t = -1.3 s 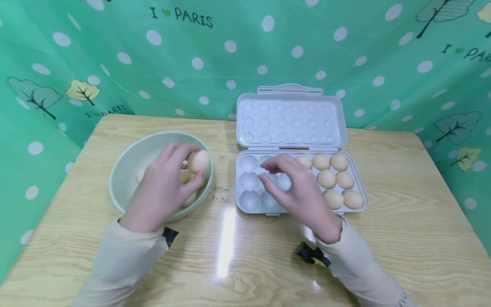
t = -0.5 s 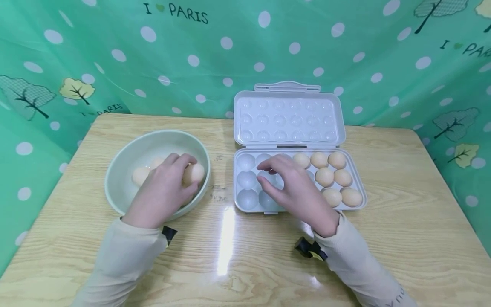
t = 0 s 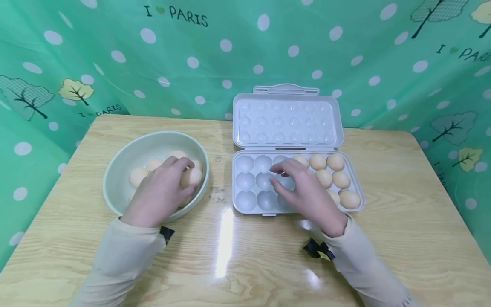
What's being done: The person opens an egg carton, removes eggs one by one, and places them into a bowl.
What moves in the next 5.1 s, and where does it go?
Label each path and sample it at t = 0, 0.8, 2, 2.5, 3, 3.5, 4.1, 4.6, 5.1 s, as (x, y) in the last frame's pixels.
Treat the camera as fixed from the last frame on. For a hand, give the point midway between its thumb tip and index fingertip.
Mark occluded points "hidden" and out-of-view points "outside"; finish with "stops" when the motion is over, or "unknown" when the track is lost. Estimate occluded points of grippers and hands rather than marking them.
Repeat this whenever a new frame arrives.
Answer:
light brown egg: (300, 161) (299, 163) (299, 162) (298, 159) (286, 163) (269, 174) (255, 185) (248, 189) (245, 190)
left hand: (190, 176) (194, 172) (215, 177) (216, 177) (218, 177) (224, 178) (244, 188) (246, 193) (243, 193)
right hand: (269, 176) (287, 162) (296, 160) (295, 158) (283, 162) (265, 174) (251, 187) (246, 191) (245, 191)

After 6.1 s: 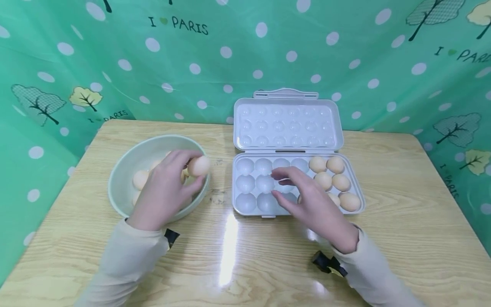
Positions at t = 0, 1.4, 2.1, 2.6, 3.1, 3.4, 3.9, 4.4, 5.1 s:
light brown egg: (199, 166) (181, 174) (181, 173) (175, 179) stops
light brown egg: hidden (308, 201) (307, 201) (308, 197) (305, 192) (290, 185) (267, 185) (251, 188) (240, 190)
left hand: (197, 168) (178, 172) (177, 170) (177, 169) (186, 165) (197, 166) (219, 175) (234, 187) (242, 193)
right hand: (270, 185) (303, 204) (303, 204) (303, 201) (298, 194) (286, 185) (264, 184) (247, 187) (239, 189)

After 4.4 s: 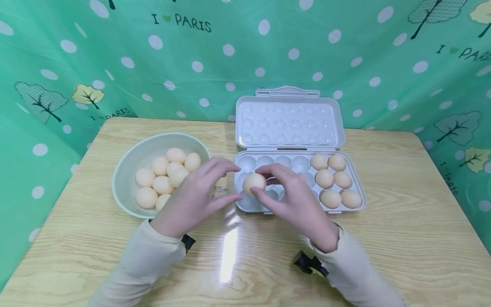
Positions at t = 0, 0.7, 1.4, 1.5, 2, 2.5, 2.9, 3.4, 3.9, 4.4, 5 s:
light brown egg: (255, 185) (245, 187) (205, 161) (196, 158) (163, 150) (156, 160) (157, 174) (159, 186) hidden hidden hidden
left hand: (238, 185) (246, 190) (203, 163) (194, 159) (160, 149) (154, 156) (156, 170) (160, 170) (168, 166) (185, 171) (195, 174)
right hand: (250, 184) (242, 186) (268, 177) (273, 176) (297, 170) (309, 167) (317, 169) (320, 172) (321, 179) stops

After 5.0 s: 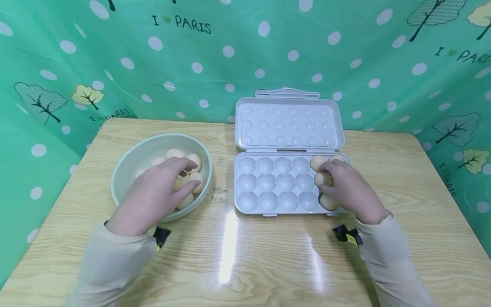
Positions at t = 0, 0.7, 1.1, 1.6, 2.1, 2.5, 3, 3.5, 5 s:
light brown egg: (322, 179) (321, 175) (303, 170) (274, 184) (252, 196) (250, 198) (215, 172) (189, 165) (190, 189)
left hand: (195, 175) (211, 178) (216, 179) (226, 181) (248, 195) (251, 202) (214, 174) (186, 169) (186, 187)
right hand: (318, 180) (316, 174) (300, 171) (271, 184) (251, 197) (250, 198) (276, 185) (313, 172) (323, 201)

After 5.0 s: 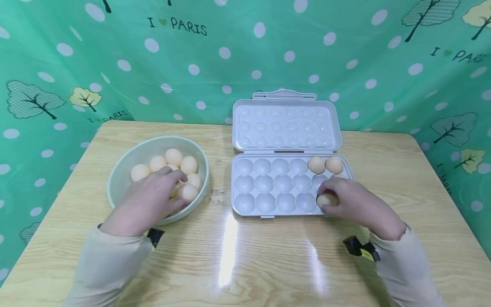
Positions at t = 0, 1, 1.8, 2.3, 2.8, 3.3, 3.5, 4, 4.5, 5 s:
light brown egg: (327, 200) (306, 186) (250, 189) (242, 192) (221, 179) (189, 167) (177, 172) (166, 176) (164, 188) (164, 189)
left hand: (183, 190) (196, 176) (238, 194) (243, 199) (220, 182) (187, 172) (176, 172) (165, 173) (164, 187) (165, 187)
right hand: (321, 203) (303, 187) (246, 189) (235, 191) (252, 176) (288, 153) (296, 150) (307, 149) (315, 152) (313, 160)

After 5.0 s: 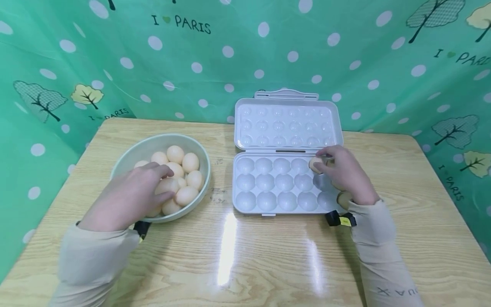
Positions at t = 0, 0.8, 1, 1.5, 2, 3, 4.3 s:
light brown egg: (317, 165) (317, 163) (317, 164) (317, 164) (320, 159) (272, 179) (231, 181)
left hand: (167, 185) (176, 178) (177, 176) (175, 176) (184, 172) (232, 183) (231, 183)
right hand: (314, 160) (314, 164) (313, 165) (314, 166) (317, 160) (270, 180) (251, 185)

